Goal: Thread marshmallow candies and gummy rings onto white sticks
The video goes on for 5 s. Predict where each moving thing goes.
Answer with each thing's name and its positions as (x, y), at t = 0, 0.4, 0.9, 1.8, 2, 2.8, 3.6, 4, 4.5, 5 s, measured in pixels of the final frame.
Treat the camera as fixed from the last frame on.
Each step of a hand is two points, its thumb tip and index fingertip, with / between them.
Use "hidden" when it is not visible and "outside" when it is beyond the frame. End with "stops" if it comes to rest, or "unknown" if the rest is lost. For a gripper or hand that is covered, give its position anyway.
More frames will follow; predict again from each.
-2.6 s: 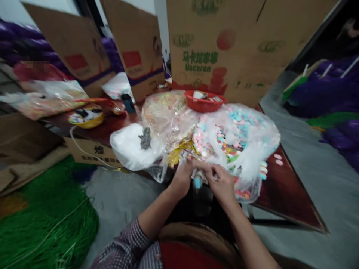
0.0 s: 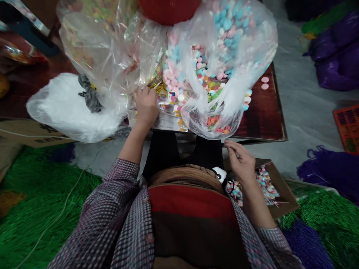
marshmallow and gummy skewer on white stick: (247, 100) (247, 100) (247, 100) (247, 100) (247, 100) (249, 100) (264, 106) (231, 123) (227, 124) (226, 124)
clear printed candy wrapper: (165, 102) (161, 81) (169, 95) (189, 116) (190, 114) (196, 114) (191, 111) (189, 113) (191, 116) (190, 117)
left hand: (158, 94)/(156, 98) (150, 82)/(148, 87) (153, 99)/(151, 104) (187, 118)/(179, 126) (187, 116)/(182, 120) (190, 115)/(188, 120) (188, 111)/(185, 112) (183, 114)/(183, 115) stops
right hand: (228, 147)/(222, 146) (193, 118)/(185, 117) (188, 95)/(184, 91) (202, 113)/(202, 117) (208, 109)/(207, 124) (247, 111)/(243, 113) (257, 123)/(256, 126) (240, 133)/(237, 135) stops

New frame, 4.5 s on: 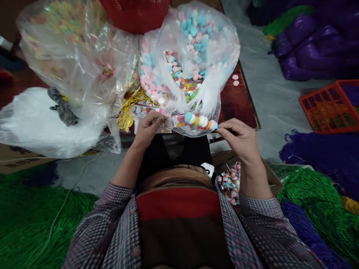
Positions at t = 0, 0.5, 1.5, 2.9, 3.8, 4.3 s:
marshmallow and gummy skewer on white stick: (203, 121) (202, 122) (202, 128) (188, 126) (175, 119) (172, 122)
clear printed candy wrapper: (170, 118) (170, 119) (174, 122) (163, 113) (155, 99) (153, 107)
left hand: (164, 119)/(166, 120) (163, 118)/(165, 120) (167, 118)/(169, 120) (144, 95)/(152, 83) (175, 102)/(176, 105) (155, 97)/(167, 102)
right hand: (216, 128)/(215, 129) (214, 129)/(215, 131) (218, 132)/(217, 136) (200, 136)/(198, 135) (188, 134)/(186, 136) (187, 135)/(183, 135)

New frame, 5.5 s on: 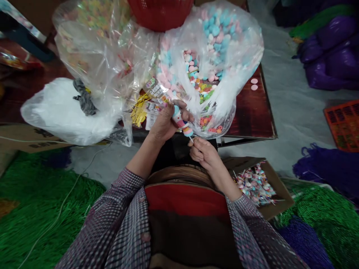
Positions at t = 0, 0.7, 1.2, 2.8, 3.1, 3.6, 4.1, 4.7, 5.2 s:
marshmallow and gummy skewer on white stick: (182, 123) (179, 121) (178, 120) (185, 121) (185, 123) (186, 123) (195, 123) (172, 112) (125, 109)
clear printed candy wrapper: (168, 102) (166, 107) (173, 108) (179, 108) (181, 107) (187, 115) (201, 117) (176, 108) (122, 105)
left hand: (170, 93)/(182, 106) (167, 92)/(172, 92) (186, 102)/(187, 105) (178, 108)/(184, 112) (199, 115)/(196, 105) (195, 134)/(196, 143) (196, 134)/(188, 138) (170, 120)/(171, 128) (131, 114)/(135, 122)
right hand: (192, 139)/(188, 146) (192, 139)/(188, 137) (189, 139)/(183, 142) (193, 134)/(188, 141) (190, 137)/(185, 144) (212, 129)/(203, 127) (191, 119)/(194, 113) (170, 111)/(172, 104) (154, 97)/(155, 98)

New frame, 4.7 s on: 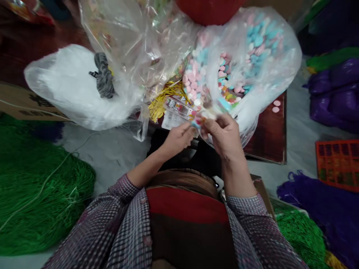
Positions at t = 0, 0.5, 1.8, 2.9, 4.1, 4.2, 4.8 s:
marshmallow and gummy skewer on white stick: (202, 117) (148, 99) (180, 107) (198, 105) (194, 101) (193, 94) (206, 157)
clear printed candy wrapper: (208, 114) (146, 94) (177, 105) (201, 100) (195, 96) (194, 86) (207, 161)
gold twist tie: hidden (174, 94) (187, 116) (193, 122) (194, 117) (193, 118) hidden
left hand: (199, 126)/(194, 133) (152, 107)/(156, 117) (182, 107)/(182, 116) (188, 120)/(191, 129) (176, 94)/(199, 122) (170, 89)/(197, 122) (203, 143)/(210, 143)
right hand: (203, 116)/(203, 108) (175, 92)/(175, 93) (190, 116)/(189, 121) (193, 117)/(192, 124) (201, 112)/(194, 114) (199, 113)/(193, 116) (210, 129)/(204, 130)

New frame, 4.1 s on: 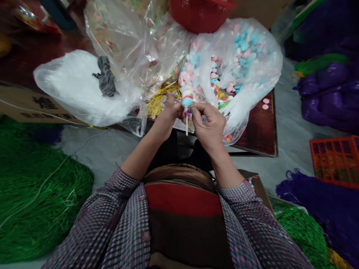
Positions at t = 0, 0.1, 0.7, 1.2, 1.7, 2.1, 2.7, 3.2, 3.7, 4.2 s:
marshmallow and gummy skewer on white stick: (187, 96) (186, 89) (200, 147) (254, 190) (232, 187) hidden hidden hidden hidden hidden
clear printed candy wrapper: (187, 91) (186, 82) (201, 150) (251, 195) (230, 190) hidden hidden hidden hidden hidden
left hand: (170, 88)/(193, 115) (165, 84)/(191, 115) (197, 134)/(203, 134) (217, 151)/(229, 143) (214, 160)/(215, 159) (212, 157)/(210, 156) (219, 160)/(217, 161) (217, 162)/(214, 162) (216, 160)/(213, 160) (214, 158)/(212, 158)
right hand: (194, 106)/(188, 108) (193, 107)/(188, 110) (202, 119)/(197, 123) (268, 179)/(263, 182) (230, 188)/(236, 184) (231, 187)/(231, 184) (219, 199)/(222, 193) (245, 200)/(248, 197) (246, 181)/(244, 180) (246, 187)/(250, 186)

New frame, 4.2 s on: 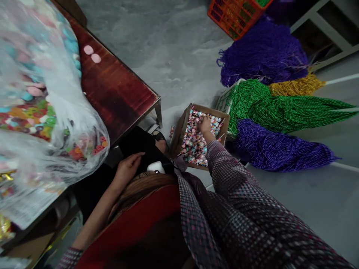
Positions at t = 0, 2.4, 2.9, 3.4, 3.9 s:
plastic bag of pastel marshmallows and gummy rings: (42, 103) outside (25, 106) (20, 101) (20, 97)
left hand: (140, 158)/(144, 154) (56, 180)/(59, 170) (43, 163)/(48, 145) (49, 161)/(63, 144) (67, 163)/(78, 158)

